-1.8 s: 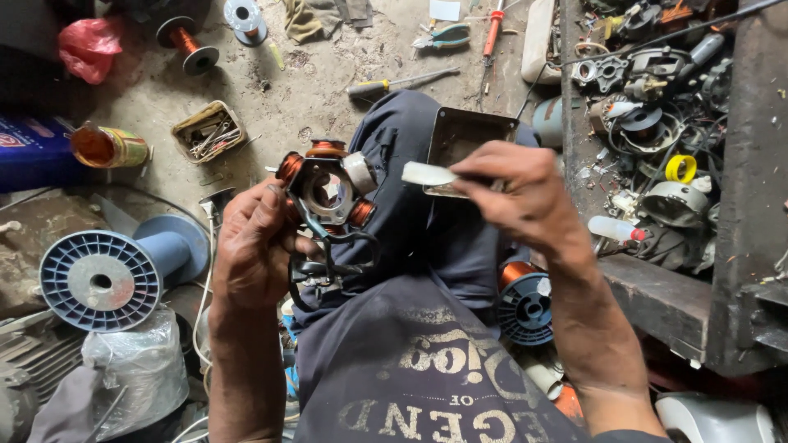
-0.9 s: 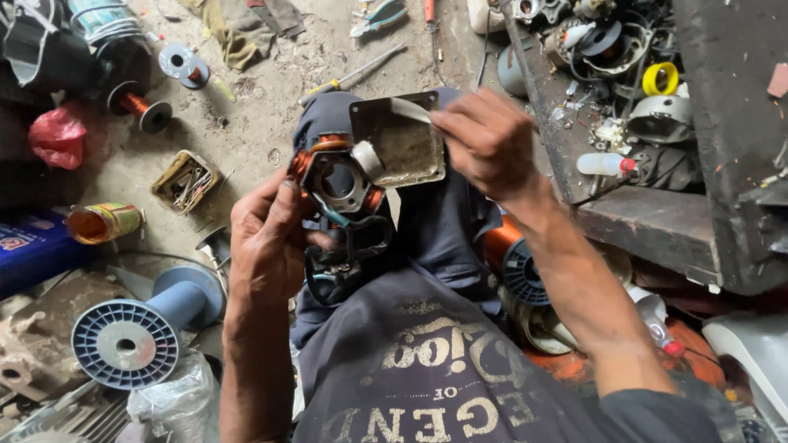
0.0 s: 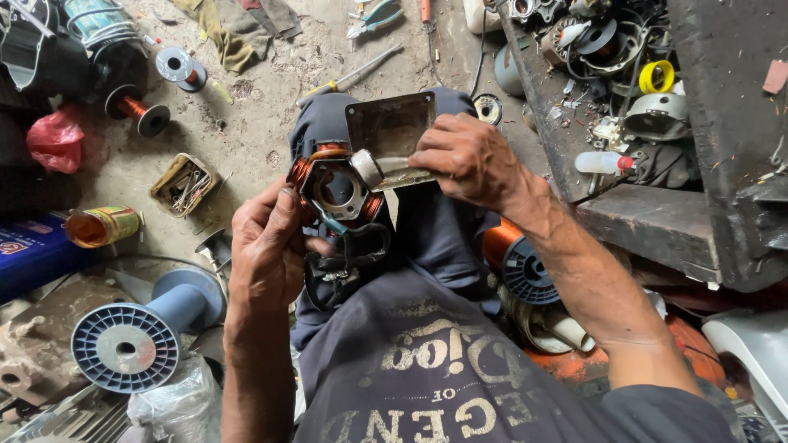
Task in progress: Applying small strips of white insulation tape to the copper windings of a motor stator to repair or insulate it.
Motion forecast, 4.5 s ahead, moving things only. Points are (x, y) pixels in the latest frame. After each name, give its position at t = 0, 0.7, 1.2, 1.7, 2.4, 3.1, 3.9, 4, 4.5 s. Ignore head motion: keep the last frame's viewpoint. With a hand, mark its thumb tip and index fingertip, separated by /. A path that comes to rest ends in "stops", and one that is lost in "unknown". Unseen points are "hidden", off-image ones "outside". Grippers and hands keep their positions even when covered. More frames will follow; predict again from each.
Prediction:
right hand: (422, 150)/(422, 162) (460, 145)/(454, 153) (471, 153)/(466, 160) (441, 163)/(449, 176) (454, 173)/(449, 179) (442, 171)/(435, 181) (436, 143)/(431, 150) (428, 141)/(426, 149) (447, 161)/(439, 165)

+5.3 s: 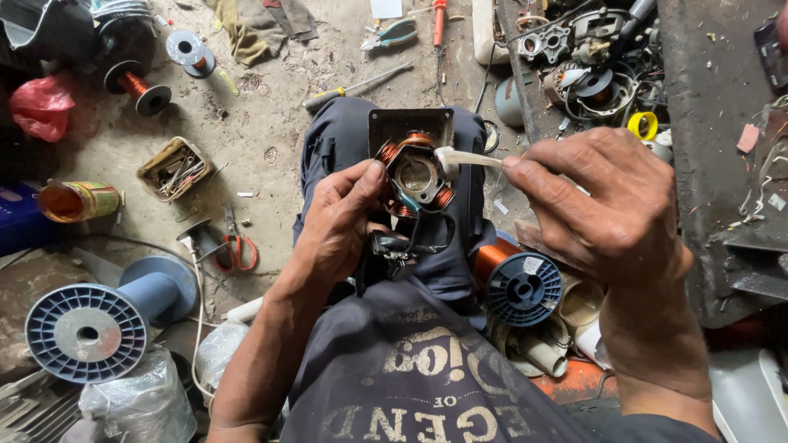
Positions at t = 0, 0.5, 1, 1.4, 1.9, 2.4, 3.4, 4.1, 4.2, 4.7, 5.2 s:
left hand: (376, 168)/(388, 187) (379, 170)/(400, 181) (375, 172)/(384, 197) (376, 176)/(400, 188) (375, 171)/(395, 192) (373, 176)/(395, 196) (374, 185)/(400, 172) (396, 203)/(408, 173) (398, 204)/(411, 173) (412, 229)/(420, 182) (423, 235)/(426, 186)
right hand: (529, 177)/(510, 165) (522, 183)/(510, 167) (520, 178)/(517, 171) (515, 162)/(511, 164) (502, 173)/(514, 184) (503, 179)/(503, 194) (507, 166)/(511, 161) (463, 178)/(460, 162) (465, 179)/(460, 161) (539, 188)/(550, 166) (528, 205)/(521, 183)

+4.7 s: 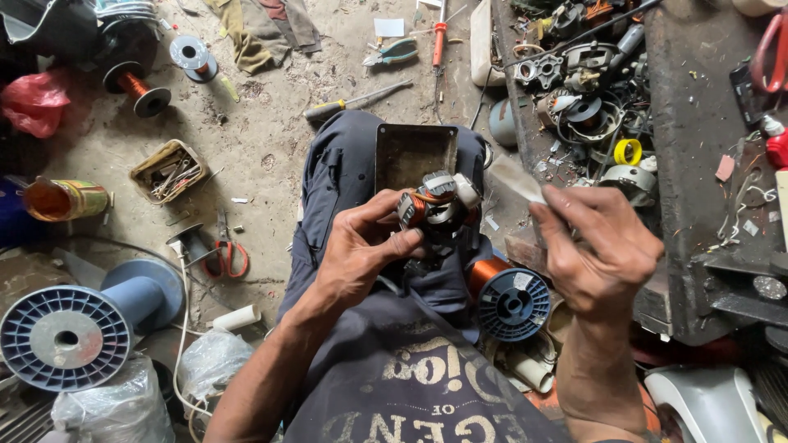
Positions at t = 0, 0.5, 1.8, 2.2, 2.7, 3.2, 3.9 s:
left hand: (419, 241)/(427, 196) (428, 247)/(432, 200) (426, 240)/(430, 203) (424, 237)/(427, 197) (422, 237)/(427, 196) (420, 234)/(426, 194) (360, 193)/(378, 194)
right hand: (538, 207)/(550, 188) (529, 223)/(525, 202) (515, 236)/(508, 218) (514, 234)/(508, 213) (515, 231)/(510, 212) (516, 210)/(514, 192) (481, 182)/(478, 169)

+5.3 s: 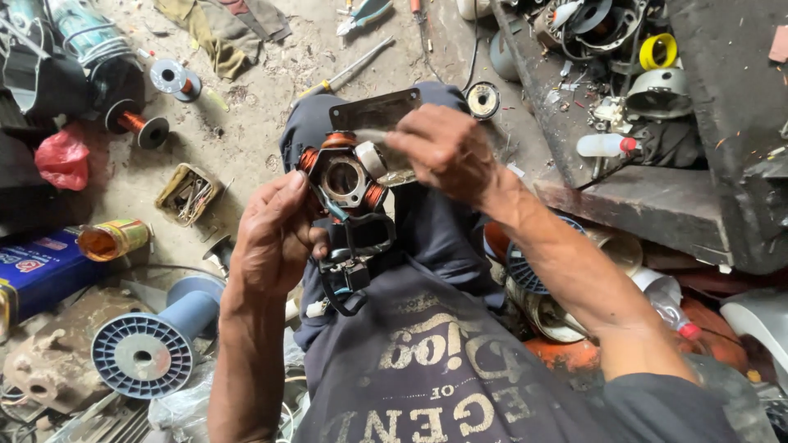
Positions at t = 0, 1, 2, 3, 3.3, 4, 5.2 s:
left hand: (295, 180)/(320, 184) (289, 177)/(319, 181) (321, 201)/(323, 163) (374, 250)/(407, 208) (379, 257)/(406, 209) (398, 246)/(402, 227) (402, 257)/(407, 242)
right hand: (402, 131)/(392, 140) (404, 149)/(400, 163) (467, 139)/(465, 140) (490, 178)/(485, 175) (496, 176)/(488, 173) (491, 188)/(511, 172) (484, 199)/(503, 196)

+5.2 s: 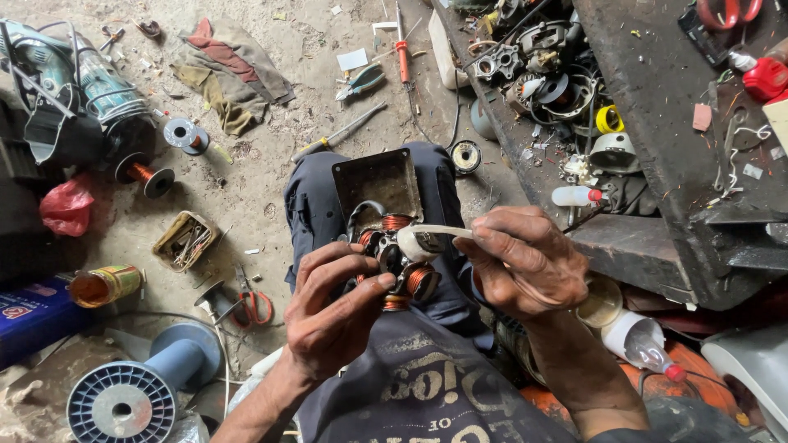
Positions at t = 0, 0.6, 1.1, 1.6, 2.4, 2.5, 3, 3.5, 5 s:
left hand: (388, 291)/(392, 277) (390, 295)/(391, 285) (362, 260)/(371, 224) (358, 253)/(376, 224) (311, 240)/(313, 215) (303, 237)/(310, 215) (290, 235)/(303, 215) (291, 232)/(306, 214) (293, 227)/(310, 209)
right hand: (462, 239)/(476, 236) (465, 249)/(482, 243) (475, 227)/(495, 220) (464, 228)/(477, 223) (434, 212)/(434, 224) (430, 212)/(431, 220) (405, 195)/(404, 203) (403, 208)/(402, 212) (416, 203)/(422, 216)

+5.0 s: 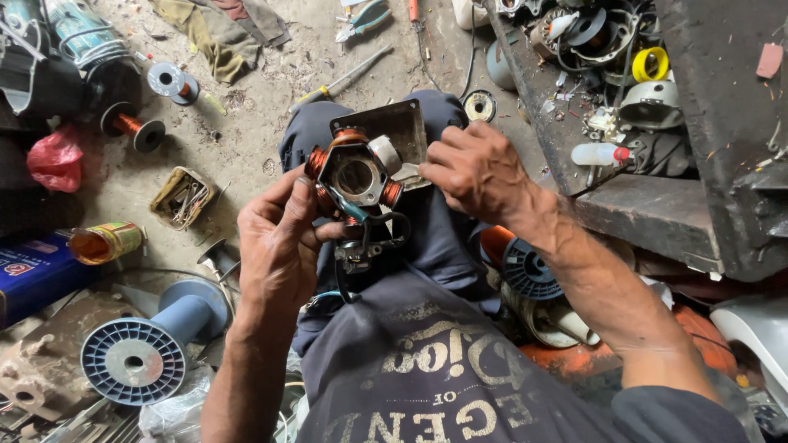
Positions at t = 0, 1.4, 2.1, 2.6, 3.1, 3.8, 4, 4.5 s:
left hand: (302, 185)/(320, 166) (357, 200)/(385, 182) (358, 202)/(385, 185) (357, 201)/(385, 182) (356, 201)/(384, 183) stops
right hand: (433, 161)/(439, 175) (477, 173)/(466, 172) (467, 180)/(460, 174) (470, 188)/(460, 177) (474, 180)/(459, 177) (477, 178)/(462, 181) (477, 177)/(461, 180) (471, 180)/(455, 179)

